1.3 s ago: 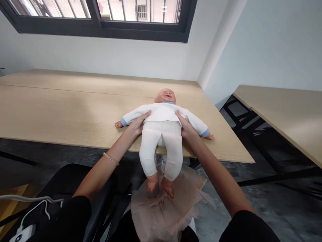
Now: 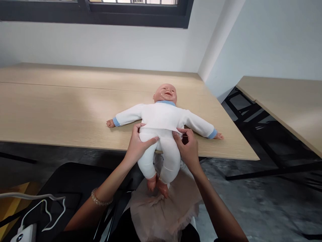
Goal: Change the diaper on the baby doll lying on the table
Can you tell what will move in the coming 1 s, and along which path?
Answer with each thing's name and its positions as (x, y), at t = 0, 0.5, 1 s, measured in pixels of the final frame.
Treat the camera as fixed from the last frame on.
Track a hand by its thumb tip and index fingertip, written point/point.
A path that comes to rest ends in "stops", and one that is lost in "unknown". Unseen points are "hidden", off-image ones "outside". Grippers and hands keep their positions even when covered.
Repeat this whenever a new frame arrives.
left hand: (157, 137)/(146, 126) (156, 156)/(145, 134) (159, 143)/(152, 125)
right hand: (175, 132)/(176, 131) (166, 164)/(180, 142) (174, 143)/(177, 126)

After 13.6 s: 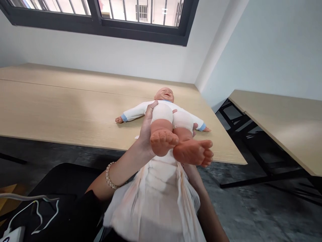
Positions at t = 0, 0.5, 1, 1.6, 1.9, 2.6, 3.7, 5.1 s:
white disposable diaper: hidden hidden (161, 165) (163, 153) (163, 153) (162, 151) (162, 132) (172, 131)

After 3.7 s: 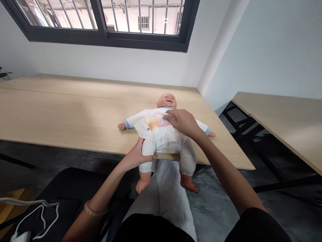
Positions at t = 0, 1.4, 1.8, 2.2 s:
baby doll in white outfit: (166, 124) (172, 122) stops
white disposable diaper: (165, 136) (175, 135) (172, 136) (172, 136)
right hand: (165, 118)/(167, 122) (173, 146)/(187, 138) stops

